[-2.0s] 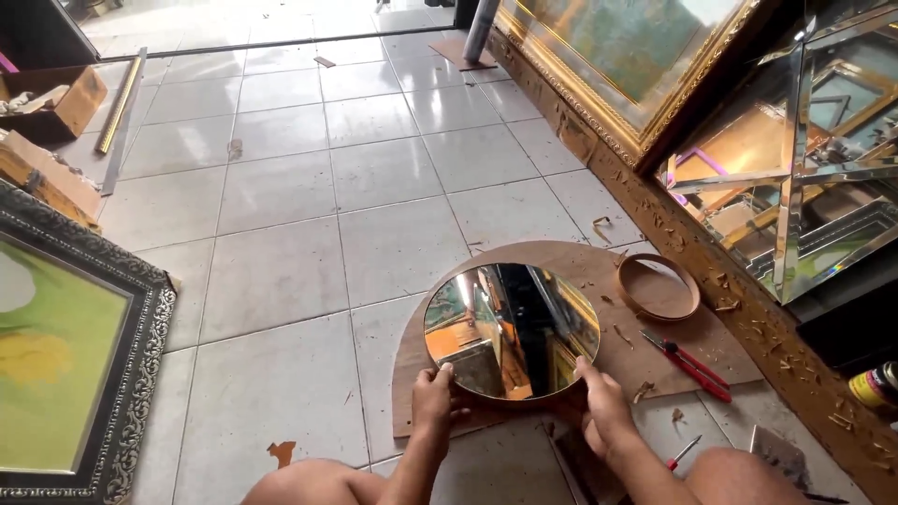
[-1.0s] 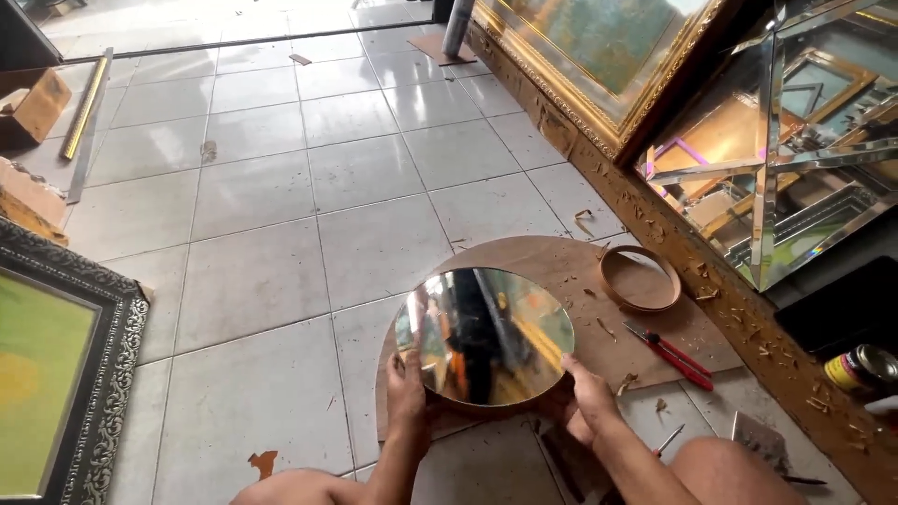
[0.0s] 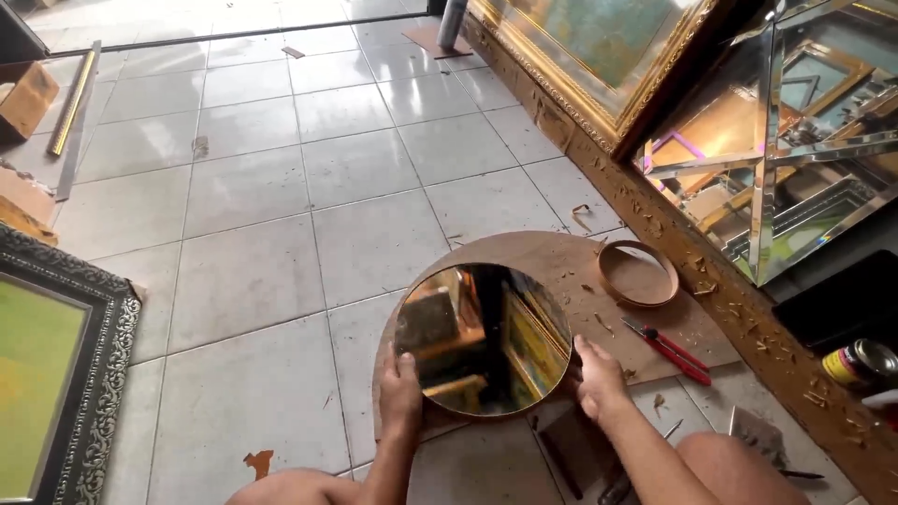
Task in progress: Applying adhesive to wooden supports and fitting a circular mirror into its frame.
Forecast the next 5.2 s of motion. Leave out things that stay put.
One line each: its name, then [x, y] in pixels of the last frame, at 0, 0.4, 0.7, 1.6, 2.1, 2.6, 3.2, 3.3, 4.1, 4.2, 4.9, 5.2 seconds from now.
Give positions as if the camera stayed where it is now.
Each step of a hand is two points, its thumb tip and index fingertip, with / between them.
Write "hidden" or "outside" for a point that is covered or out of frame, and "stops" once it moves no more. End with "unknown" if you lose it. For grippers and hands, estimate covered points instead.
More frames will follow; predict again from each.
left hand: [404, 359]/[391, 347] [412, 362]/[386, 353] [407, 365]/[390, 358] [403, 372]/[393, 361] [401, 377]/[392, 360] [403, 379]/[395, 361] [403, 377]/[393, 359] stops
right hand: [579, 341]/[574, 339] [575, 354]/[565, 345] [576, 344]/[568, 342] [564, 345]/[564, 336] [562, 350]/[564, 341] [558, 350]/[562, 341] [553, 356]/[563, 343] [552, 356]/[562, 342] [551, 355]/[555, 339] [550, 356]/[555, 338] [548, 359]/[555, 337] [548, 362]/[561, 334]

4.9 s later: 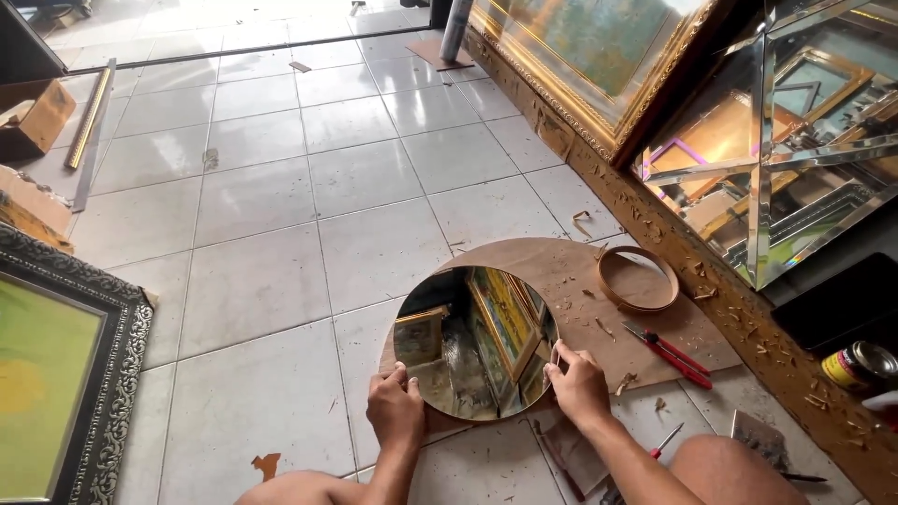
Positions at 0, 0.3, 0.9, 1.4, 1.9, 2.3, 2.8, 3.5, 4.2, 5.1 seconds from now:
left hand: [410, 381]/[403, 370] [412, 379]/[401, 368] [406, 372]/[405, 369] [403, 372]/[400, 365] [403, 374]/[399, 369] [412, 380]/[405, 372] [421, 372]/[398, 357] [416, 373]/[400, 354] [408, 365]/[415, 374] [403, 352]/[423, 367]
right hand: [552, 366]/[559, 344] [552, 369]/[565, 341] [564, 372]/[566, 347] [564, 374]/[566, 347] [558, 372]/[562, 347] [559, 374]/[564, 349] [556, 364]/[567, 340] [569, 351]/[569, 342] [569, 351]/[560, 352] [558, 368]/[554, 361]

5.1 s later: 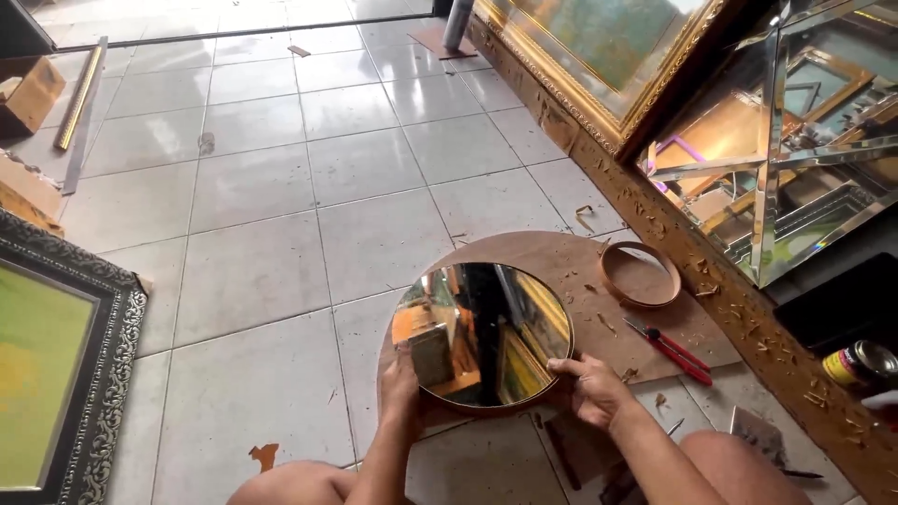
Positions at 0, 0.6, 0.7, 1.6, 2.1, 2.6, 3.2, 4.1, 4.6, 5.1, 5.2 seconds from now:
round mirror in wooden ring frame: [483, 335] [489, 337] [490, 337] [497, 334] [498, 337] [498, 333] [500, 322] [493, 323] [482, 319] [489, 314] [491, 316]
left hand: [403, 343]/[422, 359] [411, 354]/[428, 359] [414, 356]/[428, 360] [423, 349]/[431, 358] [434, 359]/[428, 363] [440, 360]/[433, 369] [459, 359]/[459, 365] [465, 364]/[463, 374] [433, 357]/[441, 367] stops
right hand: [558, 362]/[554, 355] [566, 347]/[558, 357] [567, 344]/[559, 354] [574, 344]/[564, 361] [571, 344]/[584, 365] [574, 347]/[562, 365] [561, 355]/[557, 361] [569, 354]/[559, 370] [560, 344]/[550, 346] [551, 344]/[532, 347] [534, 359]/[521, 354]

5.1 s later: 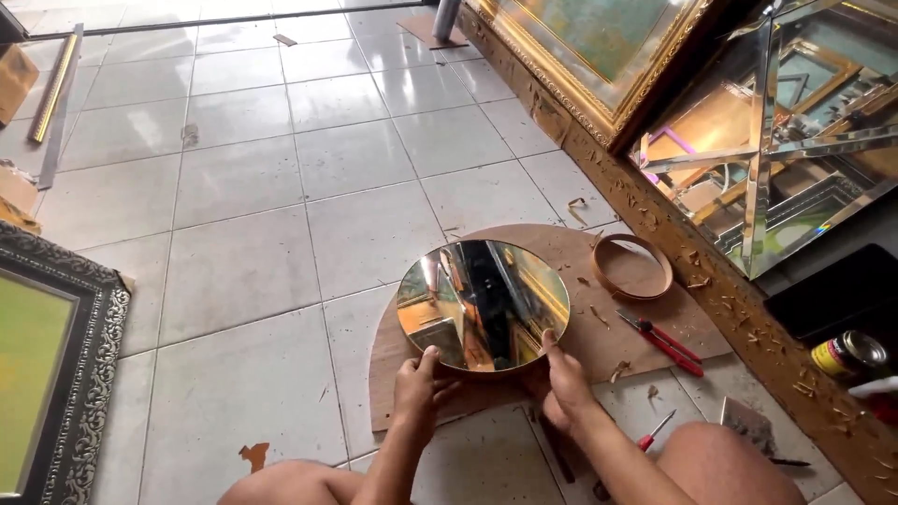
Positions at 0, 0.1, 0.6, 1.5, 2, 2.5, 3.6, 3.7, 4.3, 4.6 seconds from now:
left hand: [430, 351]/[440, 360] [430, 351]/[439, 359] [453, 357]/[449, 367] [454, 363]/[455, 368] [455, 356]/[452, 366] [436, 347]/[448, 367] [447, 358]/[470, 372] [447, 358]/[468, 373] [421, 352]/[438, 367] [417, 348]/[436, 369]
right hand: [545, 336]/[525, 339] [527, 351]/[515, 346] [508, 361]/[501, 361] [492, 368]/[489, 379] [506, 359]/[484, 371] [508, 352]/[495, 375] [530, 351]/[522, 355] [529, 352]/[522, 357] [549, 331]/[536, 342] [556, 328]/[545, 335]

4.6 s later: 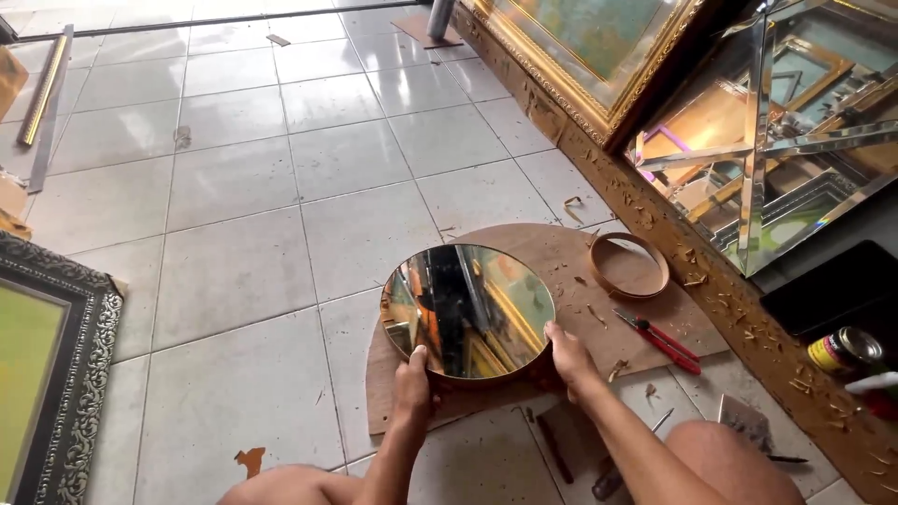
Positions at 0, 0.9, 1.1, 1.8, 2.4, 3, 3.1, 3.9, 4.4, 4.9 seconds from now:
left hand: [414, 349]/[433, 369] [440, 352]/[437, 359] [435, 352]/[433, 356] [454, 367]/[455, 375] [442, 362]/[465, 375] [439, 355]/[447, 367] [413, 351]/[413, 357] [413, 353]/[415, 351] [427, 361]/[407, 347] [428, 365]/[413, 344]
right hand: [553, 326]/[542, 333] [546, 333]/[533, 339] [540, 335]/[520, 338] [519, 344]/[505, 354] [505, 354]/[498, 367] [509, 362]/[504, 365] [520, 358]/[516, 360] [565, 331]/[561, 328] [550, 341]/[558, 337] [559, 333]/[550, 336]

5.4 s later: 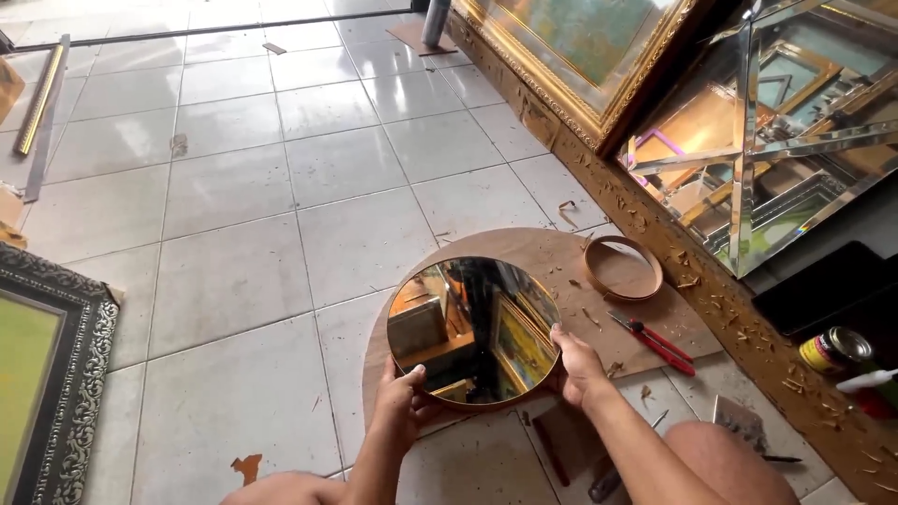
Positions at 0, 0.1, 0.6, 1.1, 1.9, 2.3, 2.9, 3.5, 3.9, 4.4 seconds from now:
round mirror in wooden ring frame: [473, 331] [472, 331] [474, 331] [476, 336] [483, 340] [485, 342] [490, 349] [490, 361] [479, 354] [467, 348]
left hand: [419, 372]/[403, 352] [419, 370]/[401, 352] [418, 371]/[406, 351] [419, 375]/[398, 354] [420, 375]/[407, 351] [405, 357]/[407, 355] [398, 345]/[406, 333] [396, 354]/[396, 364] [388, 354]/[406, 361] [375, 348]/[392, 356]
right hand: [558, 329]/[545, 330] [553, 332]/[550, 329] [554, 328]/[549, 328] [557, 327]/[550, 325] [565, 321]/[561, 328] [572, 322]/[562, 327] [579, 308]/[569, 308] [571, 317]/[561, 312] [564, 319]/[553, 321] [558, 327]/[549, 323]

